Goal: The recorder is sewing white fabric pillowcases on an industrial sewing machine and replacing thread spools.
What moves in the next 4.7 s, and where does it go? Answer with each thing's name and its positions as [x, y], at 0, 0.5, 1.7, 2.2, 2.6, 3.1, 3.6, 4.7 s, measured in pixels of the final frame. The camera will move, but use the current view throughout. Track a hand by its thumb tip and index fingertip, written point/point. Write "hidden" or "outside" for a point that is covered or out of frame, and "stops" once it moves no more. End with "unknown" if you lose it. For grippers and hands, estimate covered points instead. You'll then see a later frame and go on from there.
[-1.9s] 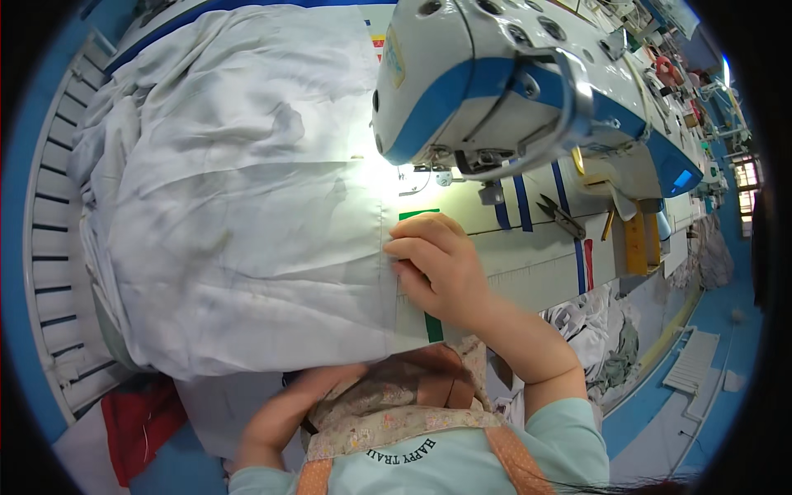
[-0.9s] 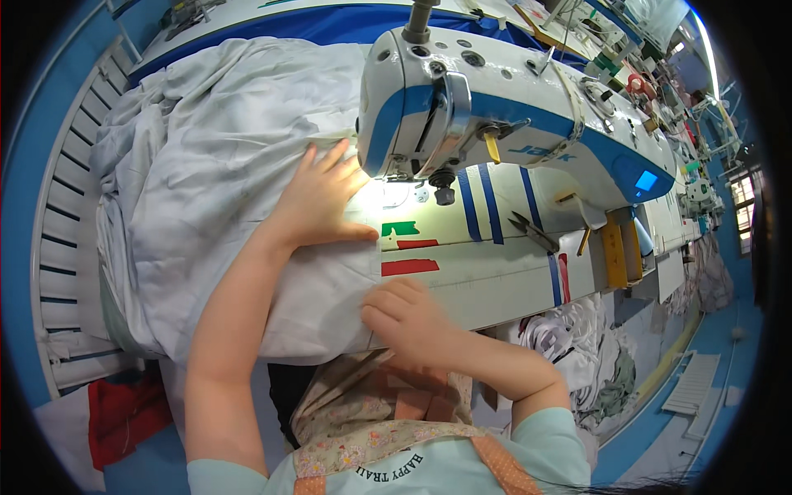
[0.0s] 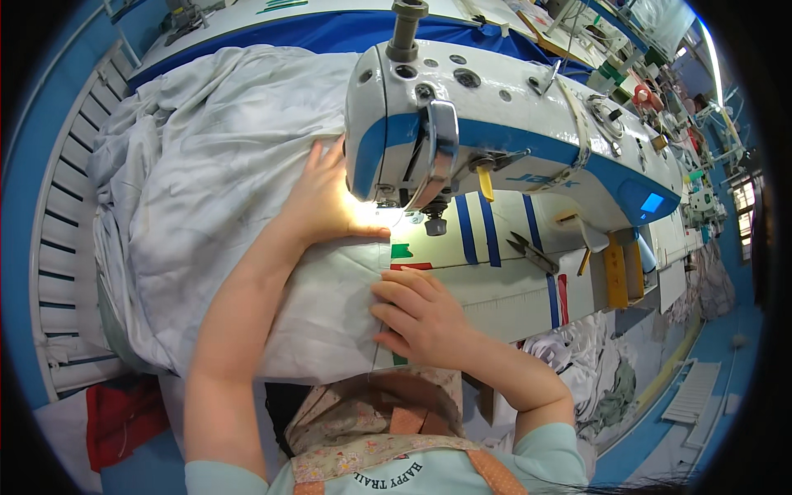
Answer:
white and green fabric cover: [235, 204] [241, 208] [240, 214] [247, 227] [253, 229] [248, 237] [245, 212] [267, 247]
left hand: [390, 238]/[376, 164] [372, 294]/[386, 253] [388, 295]/[390, 250] [384, 278]/[389, 239] [363, 312]/[372, 293] [349, 336]/[369, 320] [352, 270]/[367, 241] [287, 370]/[278, 315]
right hand: [385, 336]/[379, 311] [365, 391]/[359, 384] [345, 384]/[340, 378] [378, 407]/[373, 400] [396, 411]/[400, 373] [403, 404]/[390, 397] [398, 381]/[400, 379] [356, 413]/[339, 396]

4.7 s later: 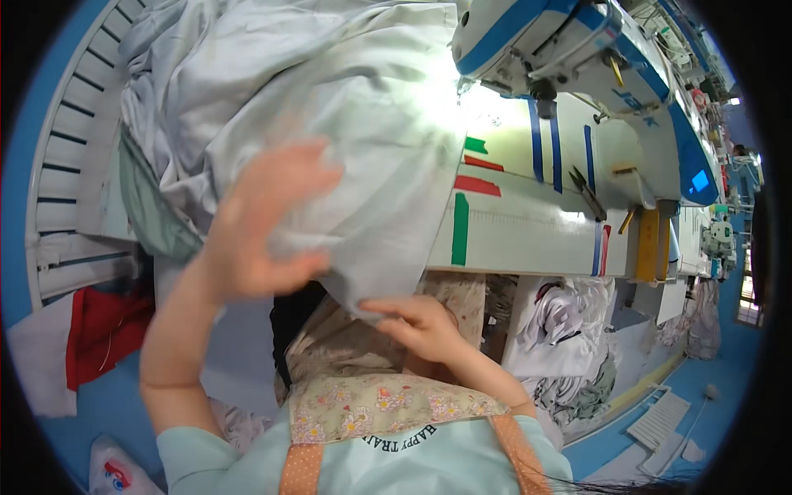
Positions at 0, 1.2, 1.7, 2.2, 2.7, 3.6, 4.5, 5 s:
white and green fabric cover: [316, 124] [270, 177] [280, 175] [294, 167] [289, 202] [306, 135] [297, 81] [295, 66]
left hand: [325, 255]/[335, 179] [313, 338]/[292, 333] [295, 330]/[276, 326] [296, 323]/[275, 318] [296, 387]/[266, 370] [243, 225]/[245, 200] [407, 183]/[434, 156] [412, 89]/[414, 70]
right hand: [381, 327]/[365, 304] [367, 339]/[361, 331] [393, 331]/[390, 322] [412, 321]/[416, 318] [411, 397]/[409, 396] [417, 361]/[416, 355] [418, 320]/[417, 314] [426, 319]/[423, 314]

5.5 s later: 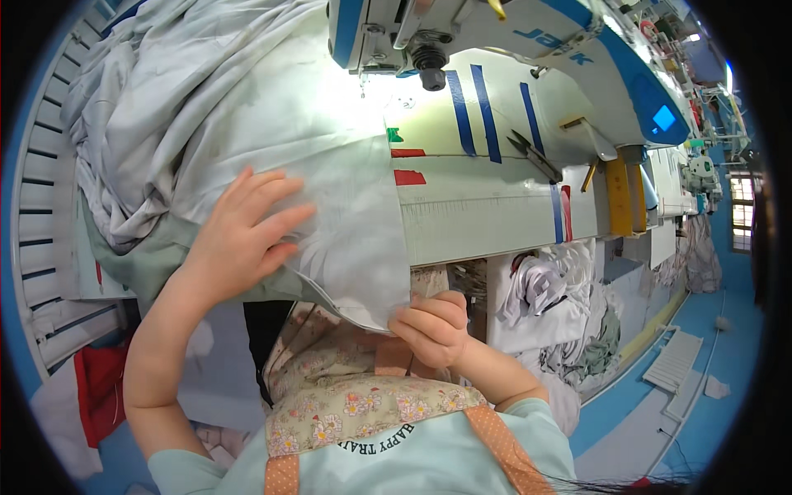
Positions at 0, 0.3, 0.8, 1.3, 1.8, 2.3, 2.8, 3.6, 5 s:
white and green fabric cover: [235, 142] [223, 152] [195, 141] [202, 105] [219, 95] [223, 88] [219, 81] [204, 87] [258, 135]
left hand: [288, 245]/[307, 212] [331, 319]/[340, 294] [321, 189]/[323, 176] [337, 69]/[342, 58] [342, 48]/[345, 33] [341, 51]/[343, 36] [345, 44]/[346, 35] [358, 154]/[370, 117] [366, 253]/[377, 202]
right hand: [405, 330]/[396, 320] [402, 334]/[394, 320] [390, 332]/[393, 320] [402, 333]/[391, 319] [401, 318]/[387, 301] [405, 317]/[389, 296] [403, 315]/[389, 293] [393, 307]/[379, 289] [533, 283]/[537, 279]

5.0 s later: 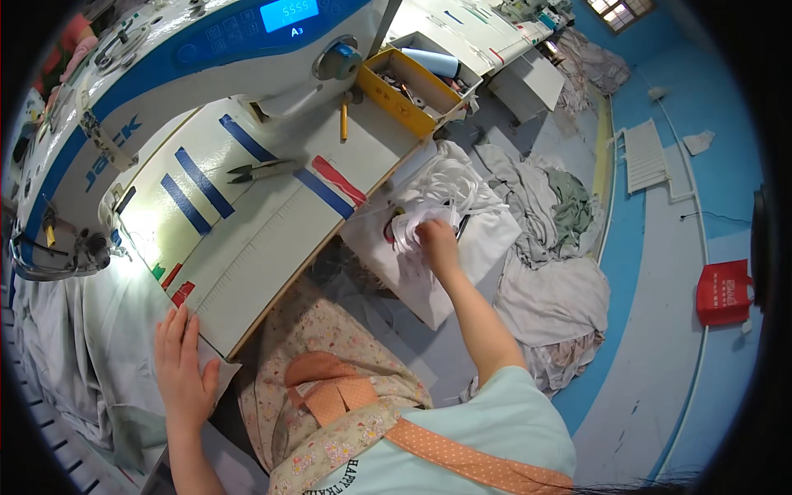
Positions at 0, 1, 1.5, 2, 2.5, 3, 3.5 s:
white care label: hidden [407, 234] [411, 244] [247, 252] [244, 241] stops
yellow pencil: [344, 120] [344, 120] [344, 120] [322, 154] [296, 199] [268, 227] [342, 134]
left hand: [214, 357]/[192, 318] [211, 357]/[191, 320] [302, 345]/[302, 308] [245, 257]/[247, 231] [243, 277]/[234, 245] [248, 278]/[237, 244] [245, 270]/[236, 260]
right hand: [424, 233]/[424, 226] [405, 234]/[403, 231] [418, 244]/[414, 239] [362, 128]/[344, 116] [304, 197]/[299, 190] [277, 230]/[274, 226] [335, 143]/[333, 129]

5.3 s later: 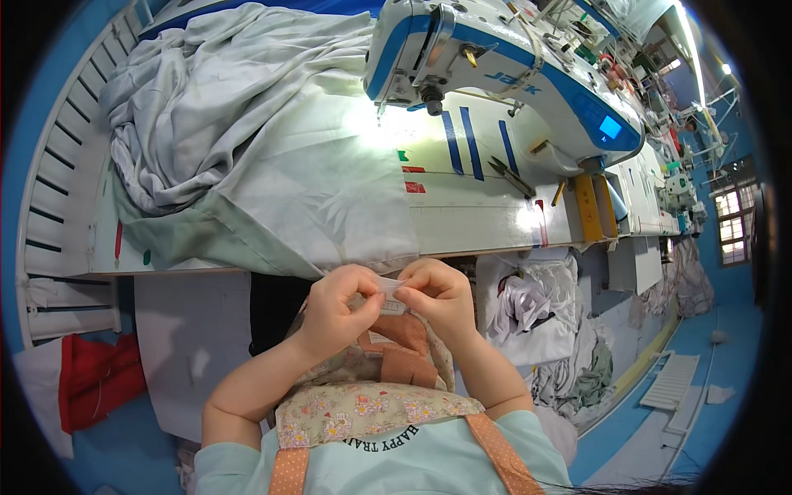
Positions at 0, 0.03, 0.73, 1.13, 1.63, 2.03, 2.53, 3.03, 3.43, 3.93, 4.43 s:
white and green fabric cover: [254, 142] [254, 142] [254, 142] [254, 142] [253, 144] [248, 132] [242, 120] [247, 114] [254, 111] [265, 97] [270, 87]
white care label: [390, 295] [389, 295] [382, 304] [387, 272] [289, 218] [281, 206] [373, 143] [378, 141] [378, 137] [377, 132] [369, 118]
left hand: [379, 297]/[374, 294] [378, 297]/[373, 294] [372, 294]/[368, 286] [360, 275]/[370, 269] [267, 215]/[275, 211] [262, 209]/[270, 204] [352, 145]/[359, 143] [352, 141]/[358, 138] [353, 154]/[362, 148] [353, 146]/[358, 140] [349, 121]/[352, 118]
right hand: [397, 294]/[405, 294] [396, 295]/[405, 294] [386, 299]/[394, 292] [398, 266]/[401, 267] [415, 268]/[406, 254] [403, 273]/[394, 262] [400, 285]/[398, 272] [399, 285]/[394, 270] [398, 286]/[394, 272] [398, 272]/[392, 259] [405, 242]/[400, 230]

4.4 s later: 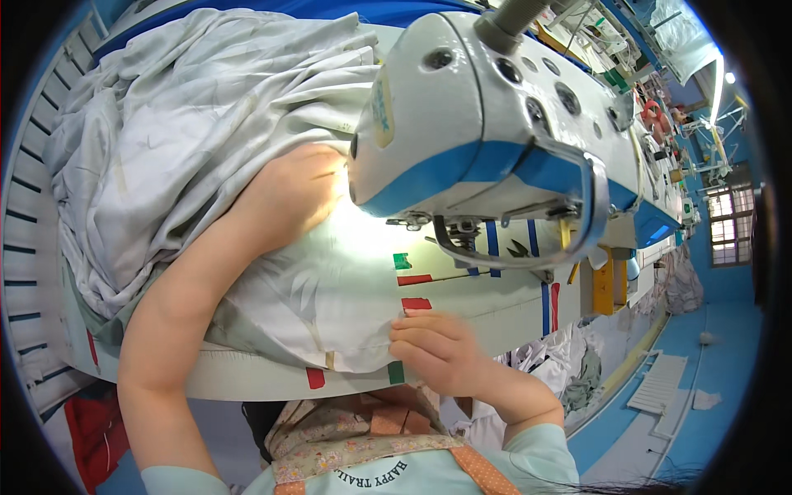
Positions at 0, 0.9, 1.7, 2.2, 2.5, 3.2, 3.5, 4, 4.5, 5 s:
white and green fabric cover: [204, 179] [198, 226] [227, 222] [234, 255] [240, 259] [197, 313] [197, 313] [180, 214] [199, 187] [190, 182]
white care label: [355, 201] [332, 160] stops
white ribbon strip: hidden hidden hidden hidden [524, 356] [413, 401] [335, 259] [359, 252] [372, 239] [369, 242]
left hand: [329, 197]/[332, 194] [368, 326]/[372, 320] [336, 288]/[346, 280] [309, 282]/[332, 269] [302, 280]/[328, 266] [384, 422]/[397, 404] [277, 292]/[288, 271] [337, 289]/[352, 281] [342, 280]/[359, 268] [336, 281]/[363, 258]
right hand: [404, 358]/[398, 348] [403, 322]/[394, 315] [397, 317]/[387, 304] [491, 359]/[492, 355] [526, 355]/[527, 360] [452, 398]/[450, 391] [416, 270]/[416, 265] [400, 235]/[408, 235] [398, 245]/[411, 243] [424, 234]/[428, 223]

